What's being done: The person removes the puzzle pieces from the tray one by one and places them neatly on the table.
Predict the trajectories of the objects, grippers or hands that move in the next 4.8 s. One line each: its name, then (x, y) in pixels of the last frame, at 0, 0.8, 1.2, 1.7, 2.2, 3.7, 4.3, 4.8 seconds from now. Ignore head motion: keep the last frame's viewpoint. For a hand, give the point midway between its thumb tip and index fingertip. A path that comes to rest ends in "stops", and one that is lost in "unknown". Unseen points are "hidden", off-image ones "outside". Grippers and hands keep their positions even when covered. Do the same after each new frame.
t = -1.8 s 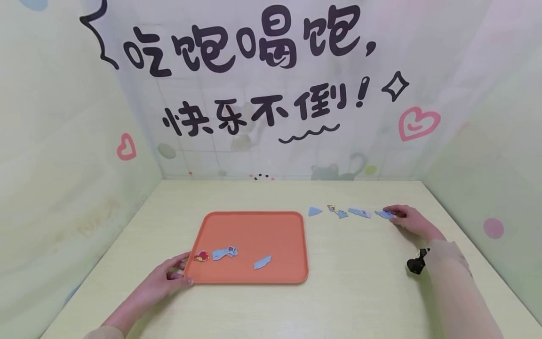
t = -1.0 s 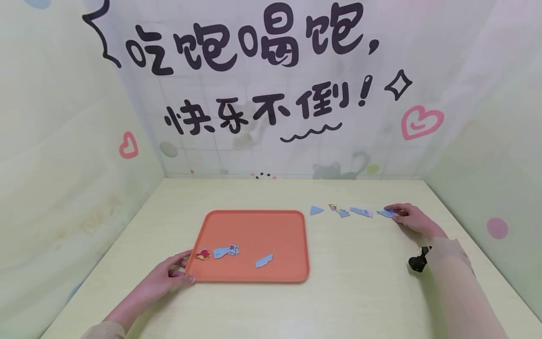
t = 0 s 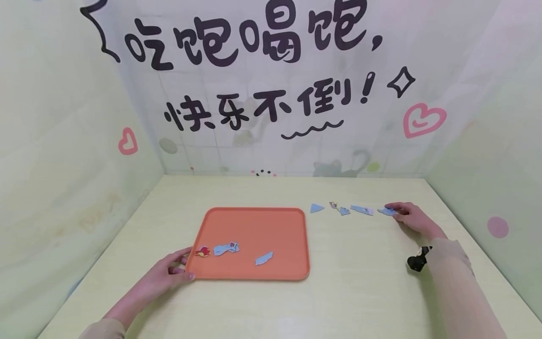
narrow light blue puzzle piece: (264, 258) (264, 258) (264, 258) (264, 258) (264, 258) (274, 244) (301, 222) (315, 219)
right hand: (378, 211) (324, 196) (287, 209) (261, 231) (258, 248) (266, 244) (293, 222) (306, 219)

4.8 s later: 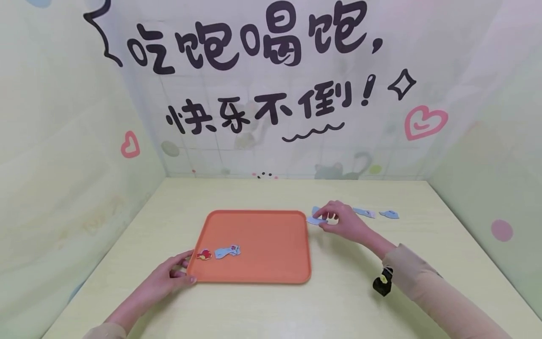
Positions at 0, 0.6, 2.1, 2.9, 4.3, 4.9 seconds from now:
narrow light blue puzzle piece: (317, 221) (321, 230) (322, 240) stops
right hand: (307, 221) (311, 230) (312, 239) (310, 238) (225, 235) (222, 251)

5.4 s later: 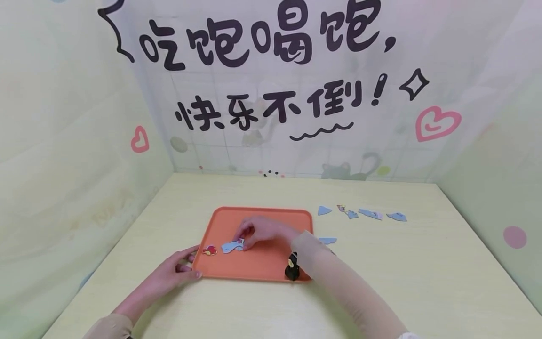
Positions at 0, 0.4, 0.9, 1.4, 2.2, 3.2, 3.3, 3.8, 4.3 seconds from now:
long blue puzzle piece with red marking: (233, 245) (234, 243) (247, 232) (278, 220) (330, 219) (353, 230) (355, 233) (356, 240) (354, 240)
right hand: (231, 244) (230, 242) (245, 232) (273, 221) (327, 223) (349, 232) (349, 234) (351, 241) (350, 241)

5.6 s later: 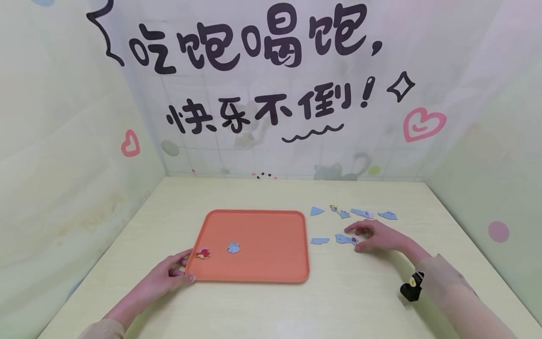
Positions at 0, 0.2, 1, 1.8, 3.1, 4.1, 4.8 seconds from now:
small jagged blue puzzle piece: (234, 249) (234, 249) (234, 249) (234, 249) (236, 242) (301, 215) (351, 218)
right hand: (339, 237) (327, 227) (252, 220) (220, 246) (225, 242) (289, 215) (339, 217)

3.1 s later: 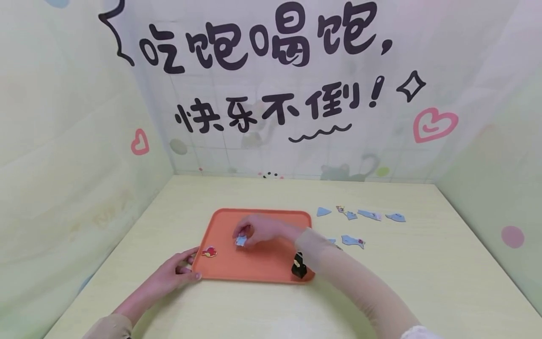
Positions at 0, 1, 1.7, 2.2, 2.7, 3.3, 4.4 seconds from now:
small jagged blue puzzle piece: (241, 241) (307, 215) (358, 219) (378, 221) (381, 232) (380, 242) (380, 245)
right hand: (231, 241) (295, 215) (346, 218) (365, 221) (368, 232) (367, 241) (367, 242)

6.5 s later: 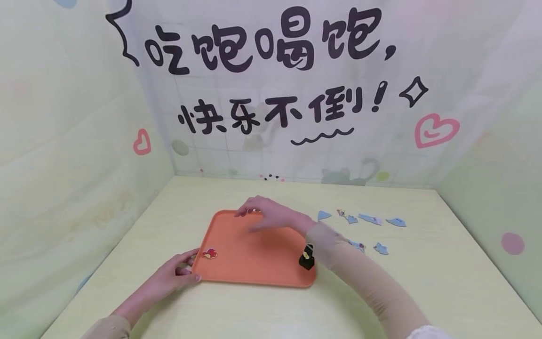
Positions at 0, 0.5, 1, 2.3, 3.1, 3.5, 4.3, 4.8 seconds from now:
red and yellow puzzle piece: (210, 253) (210, 253) (210, 253) (221, 248) (254, 228) (269, 224) (316, 217) (352, 218)
right hand: (233, 223) (216, 236) (205, 247) (213, 250) (245, 228) (259, 223) (307, 217) (343, 219)

